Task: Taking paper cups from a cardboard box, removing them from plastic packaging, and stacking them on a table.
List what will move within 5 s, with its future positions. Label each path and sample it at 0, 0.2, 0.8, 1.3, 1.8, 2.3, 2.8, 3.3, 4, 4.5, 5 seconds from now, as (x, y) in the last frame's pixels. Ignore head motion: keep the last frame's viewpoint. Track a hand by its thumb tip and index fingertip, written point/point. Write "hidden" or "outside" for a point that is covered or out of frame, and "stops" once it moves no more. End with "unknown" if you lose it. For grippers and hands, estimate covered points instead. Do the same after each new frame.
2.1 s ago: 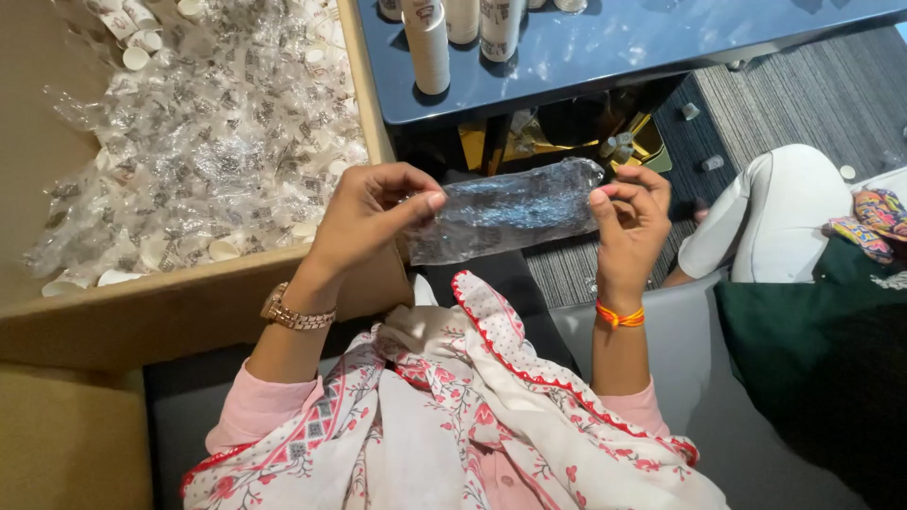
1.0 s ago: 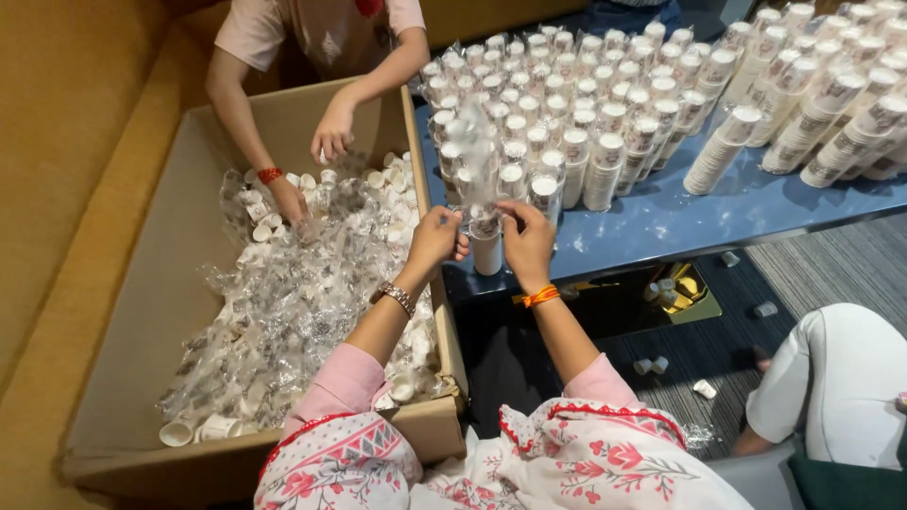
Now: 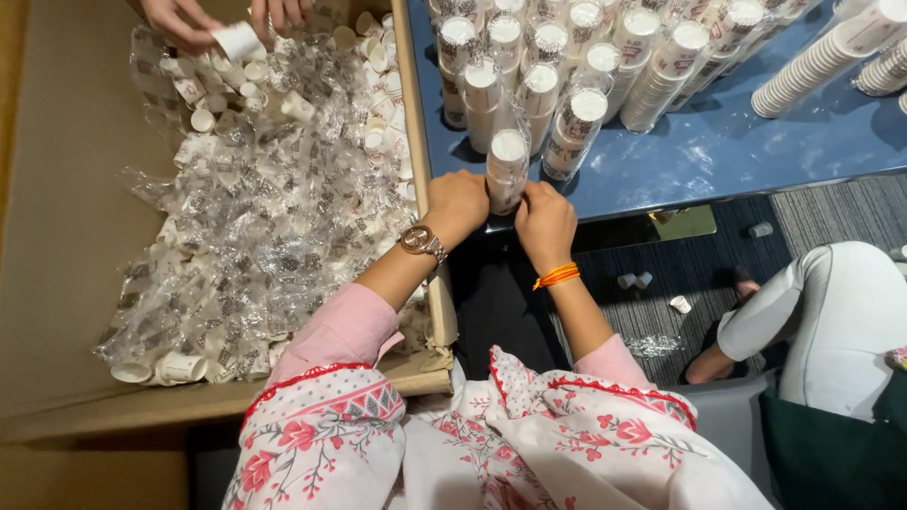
clear plastic sleeve: (507, 164) (512, 168) (408, 254) (284, 249) (292, 235) (286, 202) (281, 190) (311, 177) (332, 229) (668, 119) (557, 159)
tall stack of paper cups: (506, 171) (510, 173) (407, 244) (283, 244) (293, 231) (281, 200) (278, 192) (310, 178) (331, 230) (669, 118) (557, 159)
left hand: (475, 189)/(474, 192) (476, 192)/(475, 192) (374, 151)/(385, 154) (280, 158)/(288, 163) (323, 162)/(324, 155) (270, 141)/(274, 138) (261, 136)/(263, 132) (305, 150)/(306, 148) (309, 147)/(331, 126) (407, 260)/(411, 237) (326, 239)/(296, 202)
right hand: (524, 196)/(522, 187) (525, 200)/(525, 192) (433, 168)/(411, 146) (308, 160)/(293, 160) (317, 170)/(301, 169) (280, 181)/(288, 124) (285, 212)/(293, 135) (298, 193)/(307, 143) (328, 233)/(319, 166) (640, 146)/(683, 139) (638, 178)/(662, 166)

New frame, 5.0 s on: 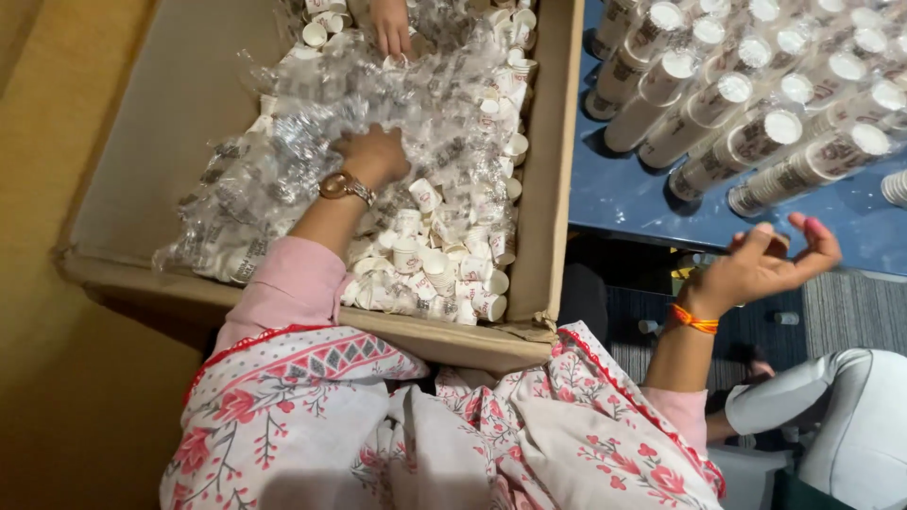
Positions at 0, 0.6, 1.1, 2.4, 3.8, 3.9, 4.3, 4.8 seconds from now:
tall stack of paper cups: hidden hidden hidden (436, 97) (437, 87) (447, 79) (452, 86) (439, 87)
short stack of paper cups: hidden hidden hidden hidden (426, 176) (394, 96) (393, 68) (414, 66)
left hand: (415, 176)/(395, 127) (438, 200)/(437, 192) (441, 232)/(435, 227) (365, 171)/(359, 138) (421, 175)/(411, 161) (406, 116)/(389, 105) (407, 74)/(389, 75) (424, 82)/(419, 84)
right hand: (766, 226)/(802, 223) (465, 173)/(472, 169) (467, 133)/(453, 109) (438, 116)/(433, 72) (438, 110)/(435, 58) (448, 102)/(449, 53) (449, 112)/(449, 47) (436, 125)/(436, 48)

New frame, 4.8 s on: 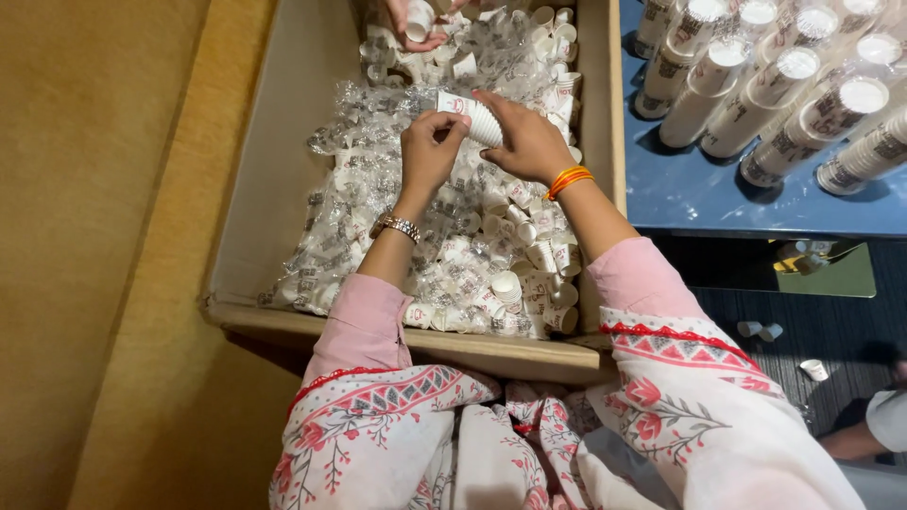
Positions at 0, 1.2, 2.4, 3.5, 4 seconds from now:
tall stack of paper cups: (482, 123) (490, 130) (484, 149) (500, 118) (513, 101)
white printed paper cup: hidden hidden hidden (465, 194) (483, 139)
left hand: (467, 121)/(463, 123) (489, 291)/(477, 297) (463, 272)/(466, 250) (463, 182)/(452, 169) (468, 127)/(478, 135)
right hand: (483, 158)/(475, 90) (492, 155)/(481, 107) (486, 174)/(472, 128) (481, 117)/(510, 94) (500, 105)/(530, 79)

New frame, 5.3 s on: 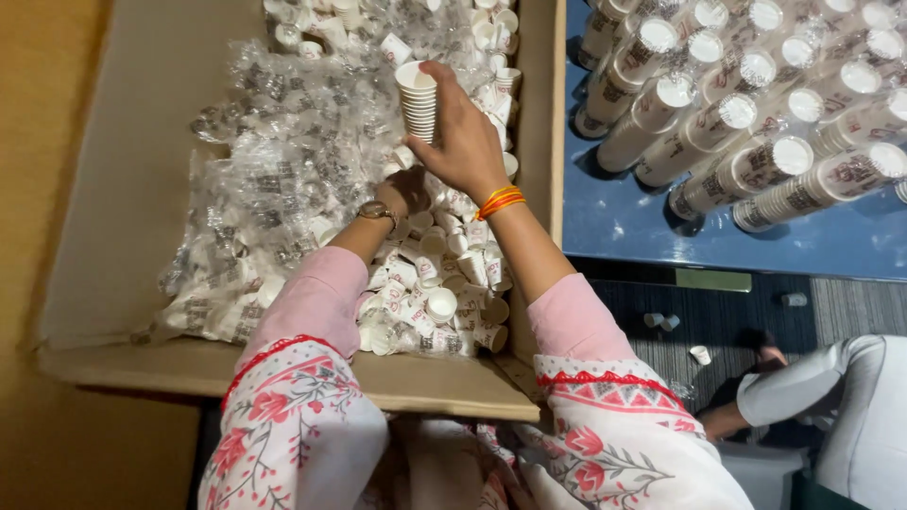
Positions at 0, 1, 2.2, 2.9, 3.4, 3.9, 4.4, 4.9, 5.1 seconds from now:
tall stack of paper cups: (419, 103) (421, 135) (394, 140) (387, 166) (387, 134) (373, 164) (393, 151) (627, 167) (699, 206)
white printed paper cup: hidden hidden hidden hidden hidden hidden (318, 114) (317, 136) (332, 150)
left hand: (434, 189)/(425, 171) (367, 115)/(351, 66) (477, 259)/(470, 254) (374, 183)/(360, 148) (386, 201)/(385, 201) (403, 252)/(399, 233) (308, 129)/(310, 128) (337, 142)/(329, 141) (351, 160)/(331, 146)
right hand: (407, 140)/(427, 63) (418, 182)/(416, 121) (427, 165)/(404, 122) (425, 177)/(399, 147) (418, 166)/(405, 123) (412, 188)/(390, 150) (418, 201)/(406, 146) (578, 229)/(605, 157) (680, 250)/(725, 203)

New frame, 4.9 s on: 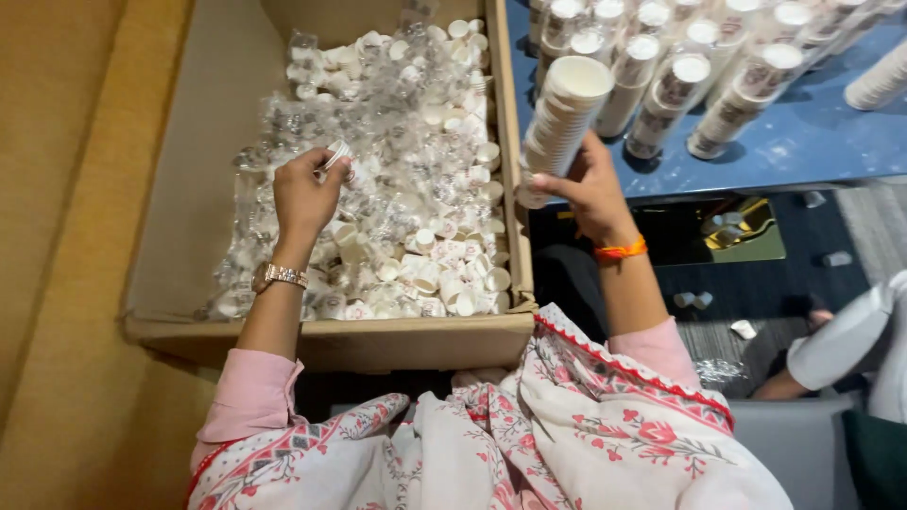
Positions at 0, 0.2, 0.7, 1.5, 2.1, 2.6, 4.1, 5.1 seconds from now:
tall stack of paper cups: (561, 127) (642, 156) (611, 143) (582, 157) (596, 166) (581, 140) stops
clear plastic sleeve: hidden hidden hidden hidden (419, 179) (479, 185) (632, 59) (594, 167)
white printed paper cup: (335, 159) (348, 173) (376, 196) hidden hidden hidden hidden hidden
left hand: (349, 160)/(344, 163) (363, 177)/(348, 171) (386, 202)/(377, 194) (415, 202)/(407, 180) (418, 177)/(417, 169) (470, 157)/(463, 153) (561, 90)/(570, 108) (564, 77)/(557, 109)
right hand: (536, 182)/(546, 125) (640, 198)/(662, 148) (579, 165)/(586, 153) (591, 169)/(643, 121) (568, 191)/(602, 164) (611, 211)/(615, 185) (621, 110)/(609, 128) (628, 103)/(634, 100)

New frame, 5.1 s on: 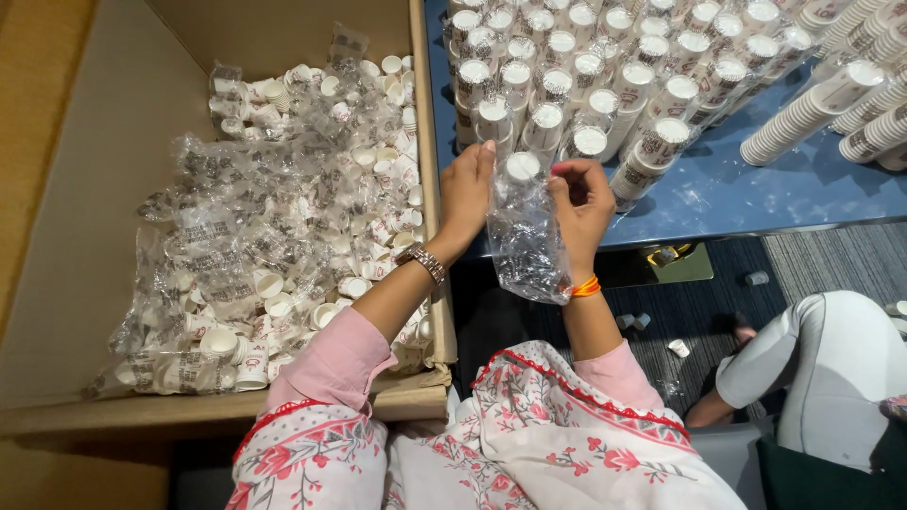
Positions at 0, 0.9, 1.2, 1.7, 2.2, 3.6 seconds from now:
tall stack of paper cups: (519, 191) (518, 203) (521, 204) (571, 224) (576, 312) (579, 323)
clear plastic sleeve: (526, 234) (546, 177) (548, 182) (594, 226) (584, 335) (578, 330)
left hand: (489, 141)/(487, 170) (498, 178)/(497, 195) (492, 202)/(485, 212) (529, 198)/(517, 218) (543, 235)/(536, 237) (589, 272)/(577, 256)
right hand: (553, 172)/(559, 170) (547, 204)/(543, 185) (539, 216)/(536, 206) (542, 238)/(546, 226) (574, 260)/(583, 244) (601, 259)/(600, 247)

